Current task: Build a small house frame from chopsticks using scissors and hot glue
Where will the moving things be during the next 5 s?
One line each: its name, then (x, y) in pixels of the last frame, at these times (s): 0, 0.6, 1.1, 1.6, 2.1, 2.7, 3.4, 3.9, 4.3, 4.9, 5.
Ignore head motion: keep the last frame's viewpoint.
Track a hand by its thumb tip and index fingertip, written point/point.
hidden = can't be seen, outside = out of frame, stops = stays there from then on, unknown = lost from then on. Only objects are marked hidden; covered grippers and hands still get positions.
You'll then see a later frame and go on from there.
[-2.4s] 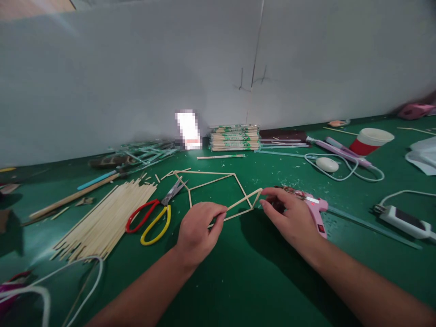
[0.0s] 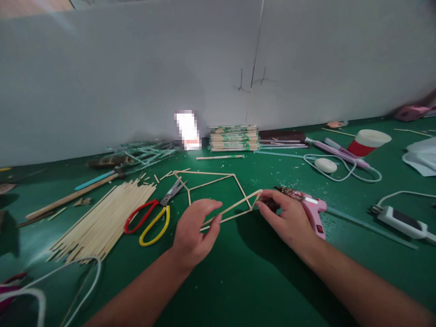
single wooden chopstick: hidden hidden hidden hidden hidden (159, 215) (160, 206) (175, 201) (177, 200) (182, 200) (181, 199)
left hand: (215, 217)/(221, 206) (182, 218)/(188, 207) (190, 223)/(198, 214) (130, 208)/(130, 211) (122, 217)/(125, 219) (165, 211)/(161, 212) (168, 209)/(165, 207) (178, 205)/(179, 200) (183, 209)/(185, 197) (187, 208)/(186, 193) (187, 209)/(186, 194)
right hand: (258, 203)/(254, 197) (271, 205)/(277, 224) (256, 225)/(267, 238) (249, 237)/(252, 243) (249, 235)/(251, 240) (245, 240)/(243, 241) (240, 259)/(229, 237) (240, 257)/(230, 239) (239, 253)/(228, 233) stops

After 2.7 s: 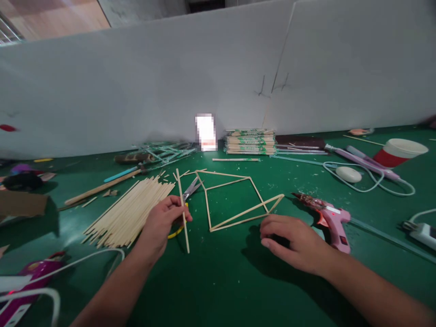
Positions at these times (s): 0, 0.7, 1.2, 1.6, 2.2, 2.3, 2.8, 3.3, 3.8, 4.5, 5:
single wooden chopstick: (183, 210) (184, 202) (197, 198) (200, 197) (203, 197) (202, 197) (203, 197) (199, 194) stops
left hand: (188, 207)/(183, 207) (192, 205)/(188, 203) (199, 202)/(200, 197) (205, 206)/(207, 195) (207, 206)/(207, 191) (208, 206)/(207, 192) (208, 207)/(208, 192) (205, 204)/(203, 189) stops
right hand: (265, 241)/(262, 242) (260, 260)/(247, 237) (260, 258)/(249, 239) (258, 253)/(246, 233) (259, 252)/(246, 234) (258, 252)/(246, 233) (258, 252)/(247, 234) (259, 252)/(247, 235) stops

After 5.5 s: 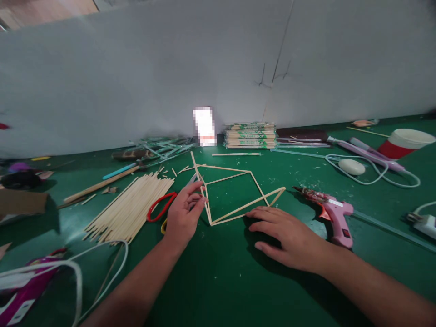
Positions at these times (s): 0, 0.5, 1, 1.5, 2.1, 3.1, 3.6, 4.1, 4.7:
left hand: (207, 198)/(202, 183) (207, 198)/(202, 183) (207, 199)/(203, 183) (206, 199)/(203, 183) (206, 199)/(202, 183) (204, 199)/(204, 185) (187, 195)/(182, 188) (192, 196)/(188, 190) (196, 196)/(193, 202)

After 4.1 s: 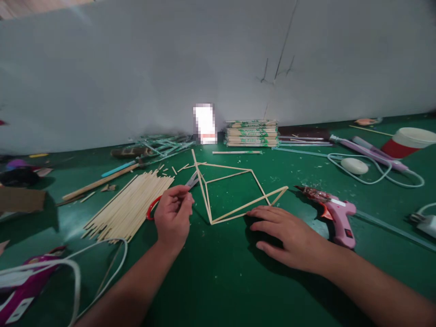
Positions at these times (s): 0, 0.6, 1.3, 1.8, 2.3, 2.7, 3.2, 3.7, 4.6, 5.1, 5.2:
chopstick house frame: (236, 193) (236, 193) (236, 193) (236, 193) (237, 193) (238, 194) (238, 194) (235, 192) (237, 195) (229, 202) (229, 202)
single wooden chopstick: (202, 186) (202, 186) (202, 186) (202, 186) (203, 187) (201, 191) (203, 202) (201, 215) (184, 206) (193, 194) (195, 195)
left hand: (192, 194)/(188, 188) (196, 195)/(193, 201) (198, 196)/(197, 196) (199, 192)/(199, 188) (201, 185)/(203, 173) (204, 184)/(205, 177) (203, 183)/(203, 178) (202, 194)/(202, 195) (157, 193)/(161, 191) (167, 195)/(170, 190) (169, 198)/(167, 193)
right hand: (261, 244)/(251, 232) (260, 244)/(250, 232) (297, 234)/(289, 234) (260, 253)/(249, 234) (257, 247)/(248, 233) (257, 240)/(250, 229) (257, 238)/(250, 227) (264, 222)/(256, 214) (262, 221)/(260, 209) (260, 228)/(254, 209) (260, 232)/(253, 210)

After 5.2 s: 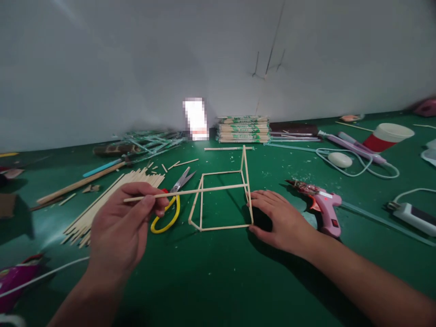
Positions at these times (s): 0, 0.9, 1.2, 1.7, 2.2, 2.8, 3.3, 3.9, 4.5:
single wooden chopstick: (185, 193) (198, 231) (203, 231) (205, 230) (203, 231) (204, 231) (202, 231) stops
left hand: (157, 196)/(155, 192) (177, 240)/(192, 236) (178, 224)/(190, 228) (184, 228)/(196, 226) (175, 231)/(182, 228) (173, 229)/(183, 228) (172, 225)/(181, 227) (171, 226)/(179, 225) (171, 229)/(179, 233)
right hand: (253, 228)/(246, 205) (261, 223)/(254, 224) (260, 230)/(248, 225) (254, 230)/(247, 231) stops

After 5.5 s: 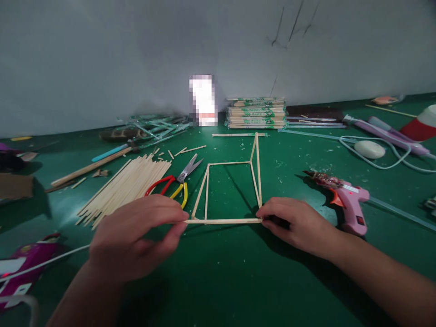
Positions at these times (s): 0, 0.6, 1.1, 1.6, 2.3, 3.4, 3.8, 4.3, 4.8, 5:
left hand: (182, 219)/(187, 220) (181, 217)/(189, 219) (182, 218)/(189, 220) (187, 218)/(192, 219) (182, 220)/(189, 222) (183, 216)/(188, 218) (185, 215)/(188, 217) (184, 213)/(193, 211) (183, 212)/(192, 205) (183, 212)/(192, 207)
right hand: (267, 221)/(258, 220) (268, 222)/(266, 221) stops

